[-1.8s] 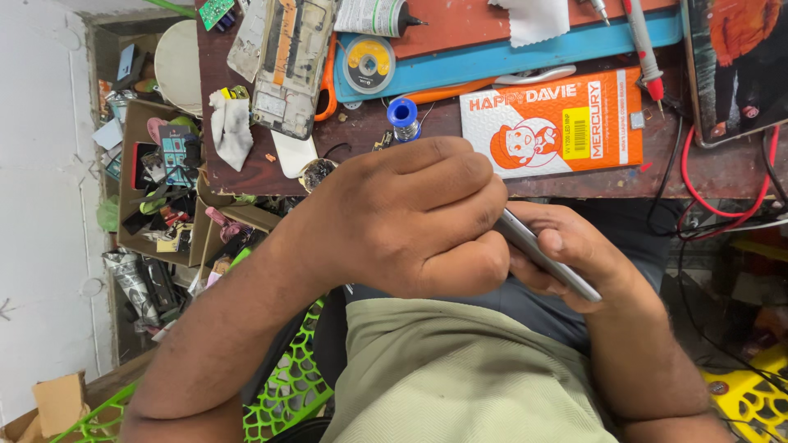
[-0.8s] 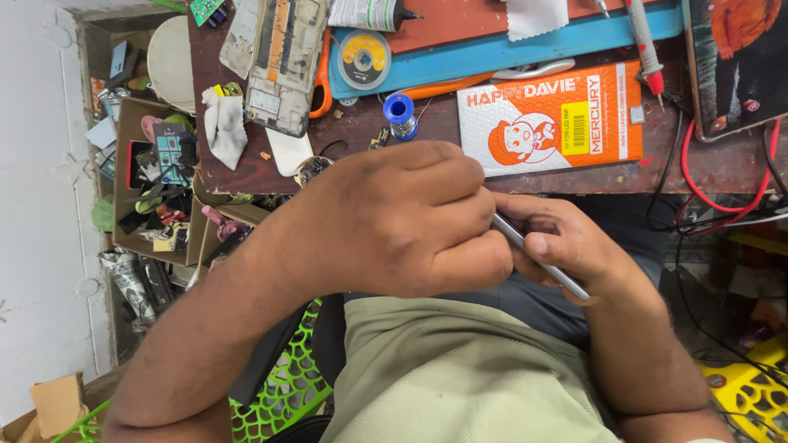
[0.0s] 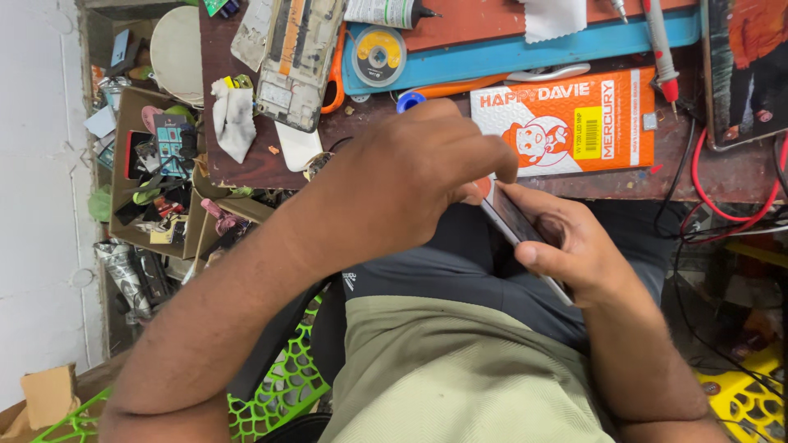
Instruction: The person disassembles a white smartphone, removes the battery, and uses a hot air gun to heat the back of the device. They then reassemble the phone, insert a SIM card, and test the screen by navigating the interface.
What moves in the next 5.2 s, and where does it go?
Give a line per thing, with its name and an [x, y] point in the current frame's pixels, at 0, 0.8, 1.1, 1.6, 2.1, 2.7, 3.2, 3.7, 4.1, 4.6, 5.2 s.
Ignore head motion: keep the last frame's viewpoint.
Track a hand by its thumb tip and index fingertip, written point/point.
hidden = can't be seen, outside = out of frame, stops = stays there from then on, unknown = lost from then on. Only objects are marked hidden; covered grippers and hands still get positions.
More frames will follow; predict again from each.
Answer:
smartphone with black front and silver sides: [522, 236] [509, 189] [503, 188] [513, 198] [520, 187] [514, 185] [522, 172] [534, 169] [531, 166] stops
left hand: [475, 199]/[500, 173] [462, 149]/[471, 116] [458, 147]/[468, 115] [468, 156]/[482, 130] [473, 166]/[479, 120] [467, 160]/[474, 111] [472, 157]/[474, 107] [485, 177]/[480, 110] [485, 174]/[477, 104] stops
right hand: [526, 254]/[497, 193] [573, 186]/[521, 154] [579, 165]/[471, 174] [578, 164]/[474, 180] [577, 172]/[485, 164] [511, 251]/[487, 166] [568, 194]/[538, 154] [537, 220]/[557, 135] [532, 219]/[554, 134] [545, 227]/[554, 130] [553, 183]/[548, 127]

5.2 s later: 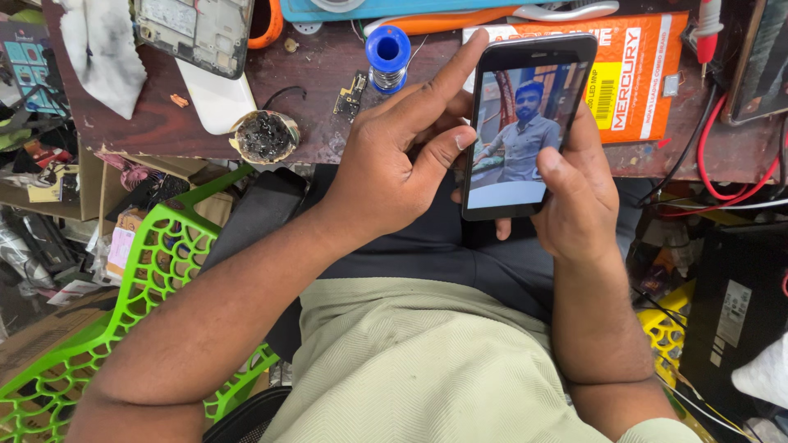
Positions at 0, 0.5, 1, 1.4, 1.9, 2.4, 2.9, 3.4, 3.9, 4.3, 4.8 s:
smartphone with black front and silver sides: [524, 127] [523, 124] [523, 123] [565, 88] outside [597, 13] stops
left hand: [475, 137]/[468, 46] [474, 131]/[467, 43] [471, 129]/[464, 37] [507, 116]/[496, 13] [562, 144]/outside [542, 137]/outside [515, 37]/[567, 20] [513, 44]/[555, 27] [512, 45]/[554, 21] [514, 42]/[558, 19] [511, 44]/[552, 16]
right hand: [546, 154]/[542, 80] [508, 208]/[556, 70] [499, 210]/[556, 69] [522, 183]/[618, 17] [575, 39]/outside [561, 91]/outside [574, 88]/outside [556, 94]/outside [554, 86]/outside [548, 81]/outside [545, 86]/outside

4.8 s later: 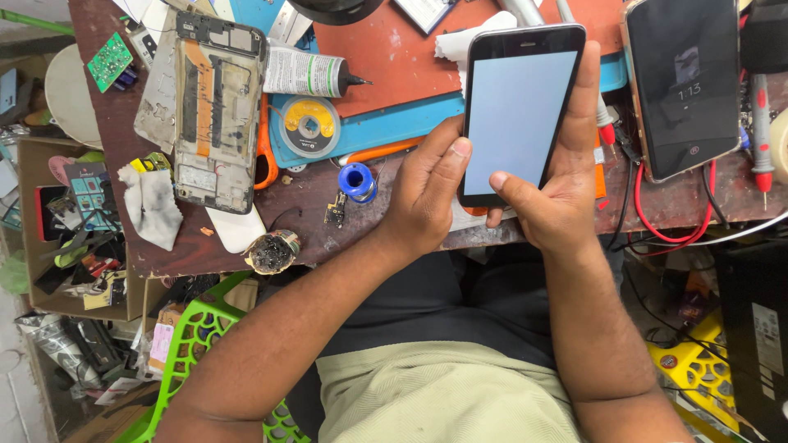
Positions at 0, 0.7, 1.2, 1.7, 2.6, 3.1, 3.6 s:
left hand: [459, 147]/[489, 118] [460, 146]/[493, 122] [460, 145]/[490, 121] [462, 144]/[490, 122] [455, 141]/[484, 116] [453, 139]/[482, 103] [458, 138]/[485, 105]
right hand: [494, 173]/[598, 48] [500, 181]/[598, 48] [501, 181]/[599, 48] [505, 179]/[608, 49] [491, 182]/[583, 47] [490, 199]/[591, 47] [494, 194]/[595, 52]

